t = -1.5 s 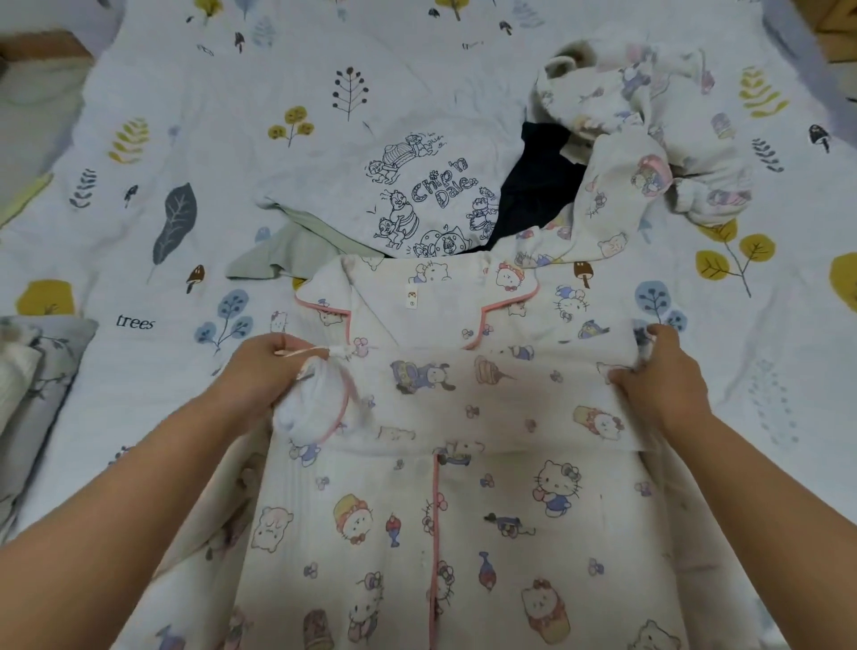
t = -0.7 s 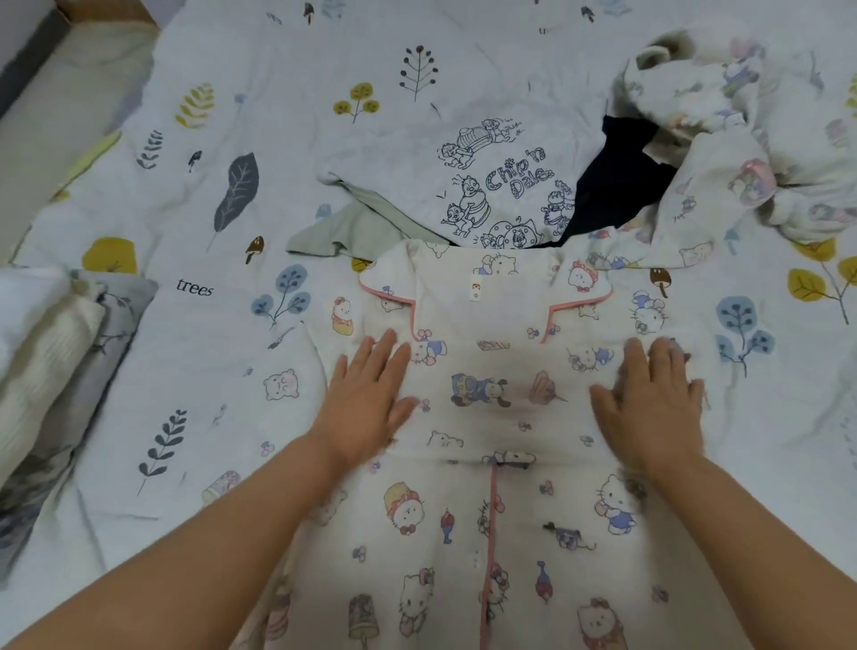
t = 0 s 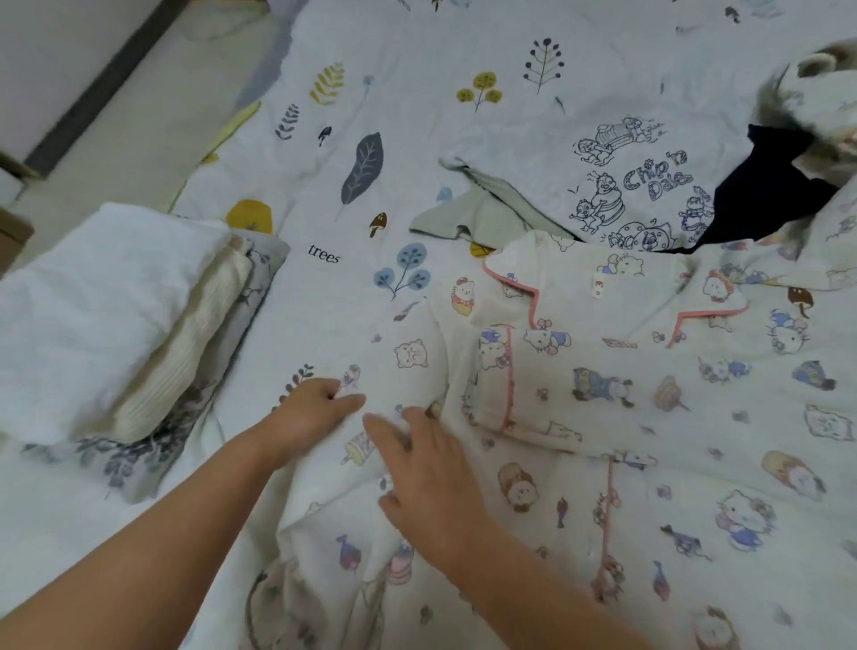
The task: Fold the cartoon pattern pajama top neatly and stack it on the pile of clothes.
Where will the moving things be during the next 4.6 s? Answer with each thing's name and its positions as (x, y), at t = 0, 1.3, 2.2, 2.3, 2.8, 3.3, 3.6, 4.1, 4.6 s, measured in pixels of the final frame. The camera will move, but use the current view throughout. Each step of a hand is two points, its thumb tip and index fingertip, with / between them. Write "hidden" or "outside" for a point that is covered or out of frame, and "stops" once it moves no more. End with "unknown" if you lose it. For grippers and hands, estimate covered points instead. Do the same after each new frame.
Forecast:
cartoon pajama top with pink trim: (603, 476) (595, 475) (617, 477) (618, 478) (618, 473) (608, 477) (613, 484) (615, 522) (582, 547)
left hand: (366, 398)/(357, 411) (569, 348)/(589, 351) (571, 404)/(582, 305) (589, 421)/(591, 316) (605, 386)/(582, 372) (545, 370)/(531, 315) (536, 406)/(521, 366) (436, 514)/(448, 473) (391, 493)/(395, 452)
right hand: (380, 522)/(371, 431) (624, 392)/(618, 378) outside (852, 392)/outside (817, 388)/outside (716, 405)/(761, 364) (771, 464)/(779, 416) outside/(836, 608) outside/(826, 599)

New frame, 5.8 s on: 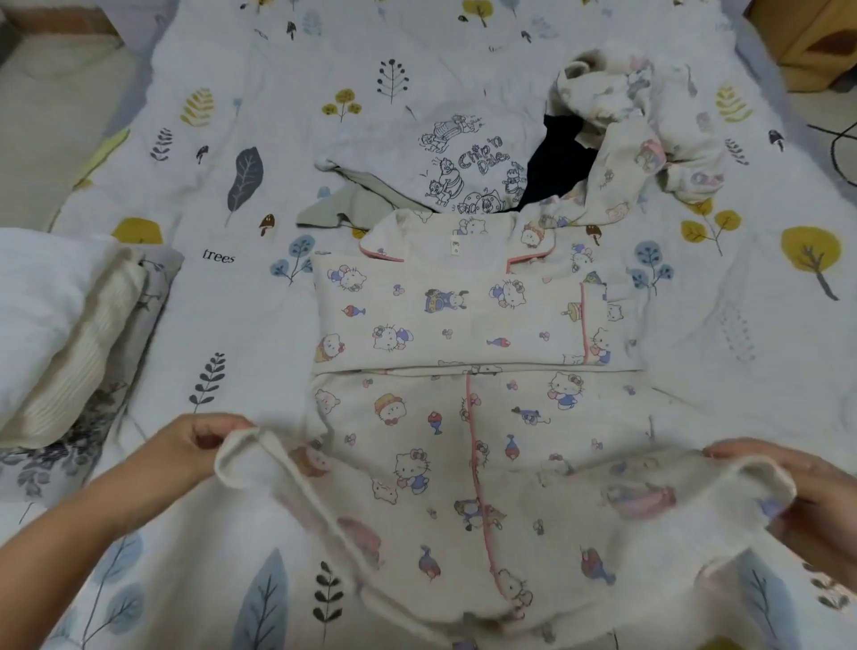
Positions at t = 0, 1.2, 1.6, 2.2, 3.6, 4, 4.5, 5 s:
cartoon pajama top with pink trim: (475, 429) (483, 307) (478, 316) (477, 321) (387, 283) (358, 298) (374, 311) (367, 307)
left hand: (269, 472)/(267, 460) (446, 253)/(425, 217) (427, 276)/(410, 243) (459, 332)/(442, 298) (365, 252)/(359, 246) (312, 259)/(281, 227) (375, 296)/(363, 265) (351, 283)/(322, 256)
right hand: (698, 468)/(713, 479) (545, 251)/(565, 217) (516, 275)/(531, 241) (493, 335)/(502, 315) (317, 304)/(327, 249) (387, 271)/(401, 240) (379, 292)/(399, 262) (370, 344)/(391, 324)

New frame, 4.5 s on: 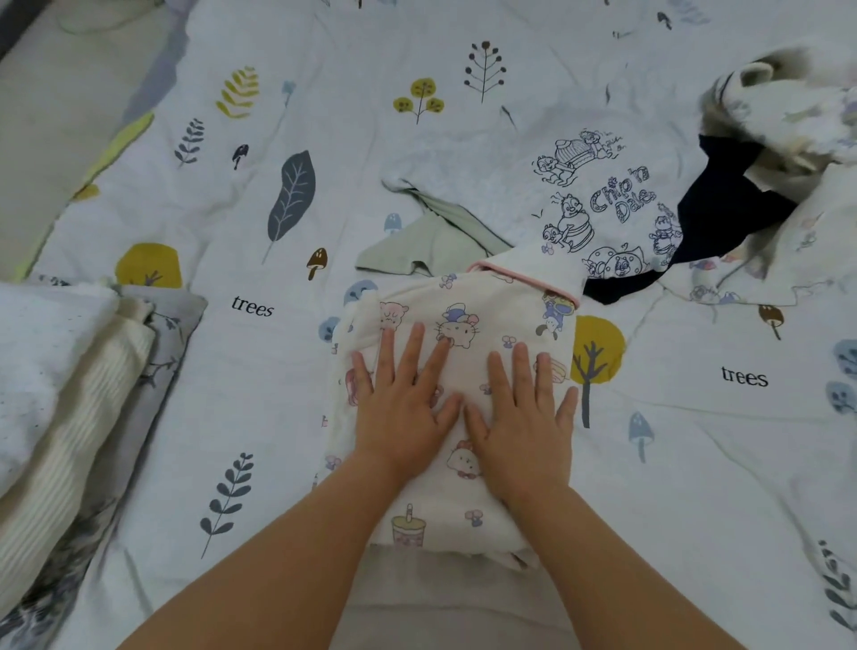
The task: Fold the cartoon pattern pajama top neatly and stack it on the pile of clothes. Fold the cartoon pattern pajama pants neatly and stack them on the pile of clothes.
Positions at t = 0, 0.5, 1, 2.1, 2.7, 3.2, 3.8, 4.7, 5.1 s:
cartoon pajama top with pink trim: (455, 415) (452, 417) (451, 429) (323, 257) (238, 199) (249, 217) (259, 213) (225, 193) (225, 193)
left hand: (458, 392)/(441, 338) (438, 395)/(391, 330) (404, 394)/(404, 382) (207, 164)/(197, 111) (155, 127)/(146, 96) (211, 148)/(202, 103) (216, 167)/(218, 161) (274, 247)/(278, 249) (506, 281)/(525, 307)
right hand: (472, 401)/(495, 344) (452, 477)/(477, 435) (530, 422)/(535, 416) (353, 168)/(371, 110) (243, 136)/(266, 116) (204, 165)/(233, 118) (226, 167)/(239, 156) (312, 255)/(315, 282) (656, 338)/(628, 353)

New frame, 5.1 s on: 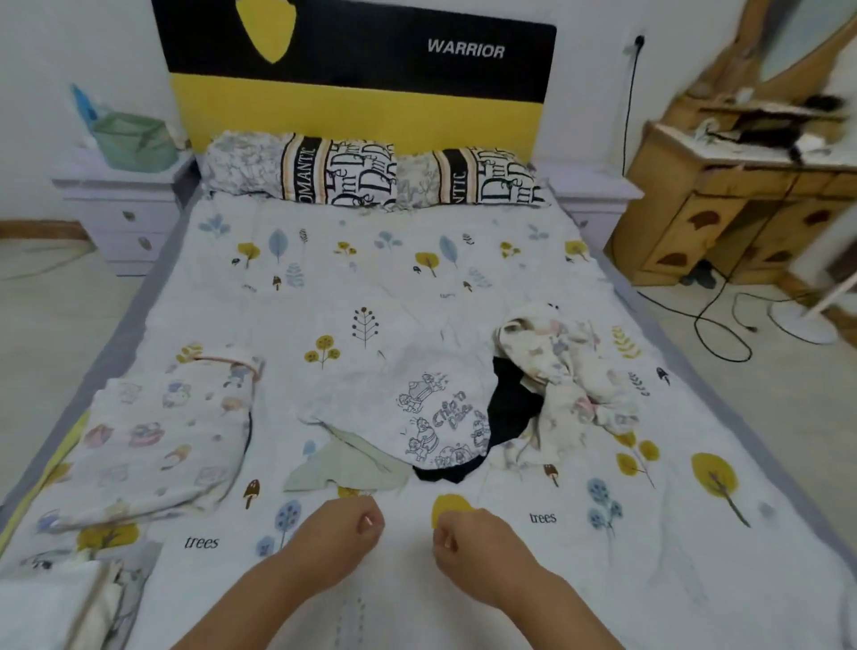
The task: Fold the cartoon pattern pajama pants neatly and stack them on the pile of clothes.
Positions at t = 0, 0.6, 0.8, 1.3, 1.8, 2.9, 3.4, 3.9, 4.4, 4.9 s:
cartoon pajama pants: (562, 382) (562, 382) (561, 383) (558, 390) (541, 432) (533, 569) (539, 577) (584, 382) (553, 443) (606, 482)
left hand: (373, 518)/(379, 535) (490, 449)/(502, 459) (513, 428)/(517, 430) (550, 449)/(547, 447) (552, 437)/(540, 428) (529, 543)/(519, 549) (554, 536)/(565, 520) (665, 347)/(688, 305) (570, 399)/(584, 366) (672, 259)/(655, 317)
right hand: (438, 535)/(433, 542) (589, 446)/(586, 455) (587, 418)/(584, 407) (564, 410)/(563, 407) (561, 500)/(552, 485) (644, 611)/(638, 584) (624, 561)/(619, 556) (672, 498)/(651, 433) (741, 399)/(788, 368) (825, 429)/(849, 454)

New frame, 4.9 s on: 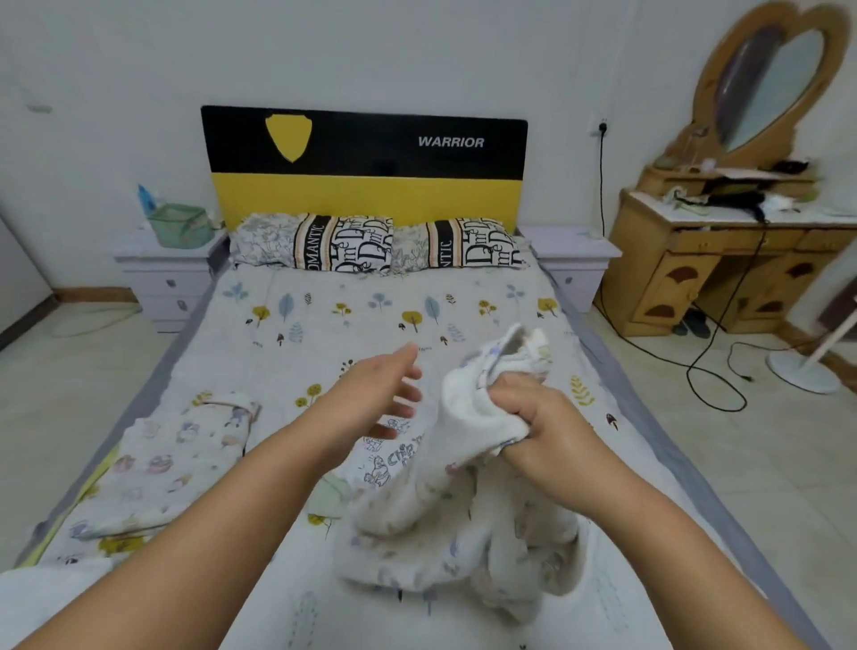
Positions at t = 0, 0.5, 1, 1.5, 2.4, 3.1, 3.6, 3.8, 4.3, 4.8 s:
cartoon pajama pants: (469, 496) (438, 513) (413, 487) (441, 488) (405, 430) outside (469, 636) (498, 605) (535, 565) (536, 564)
left hand: (415, 340)/(427, 372) (396, 344)/(413, 348) (302, 280)/(309, 299) (331, 328)/(327, 322) outside (160, 206)/(149, 228) (433, 425)/(419, 435) (476, 436)/(466, 442) (523, 435)/(516, 431) (527, 439)/(519, 416)
right hand: (476, 434)/(457, 443) (470, 481)/(498, 485) (534, 447)/(546, 471) (590, 383)/(597, 380) outside (763, 317)/(736, 326) (639, 509)/(643, 518) (647, 512)/(650, 523) (644, 505)/(651, 518) (634, 500)/(647, 486)

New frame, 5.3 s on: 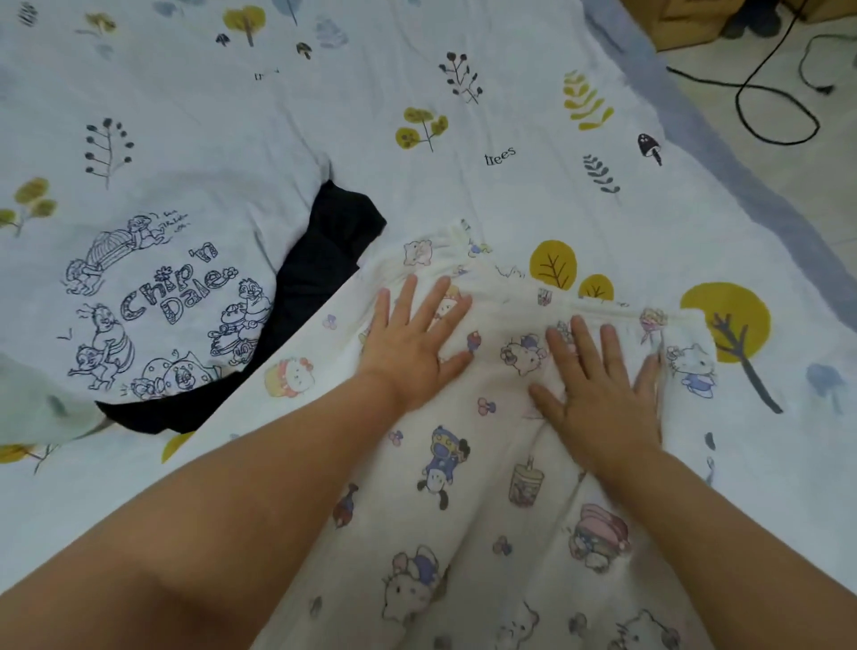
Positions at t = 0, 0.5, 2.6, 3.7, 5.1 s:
cartoon pajama pants: (482, 462) (385, 553) (310, 618) (283, 549) (340, 610)
left hand: (469, 347)/(465, 290) (402, 590)/(414, 555) outside (133, 514)/(128, 504) (450, 525)/(421, 461)
right hand: (539, 381)/(555, 321) (550, 537)/(552, 466) (518, 356)/(509, 326) (439, 299)/(491, 281) (605, 489)/(628, 415)

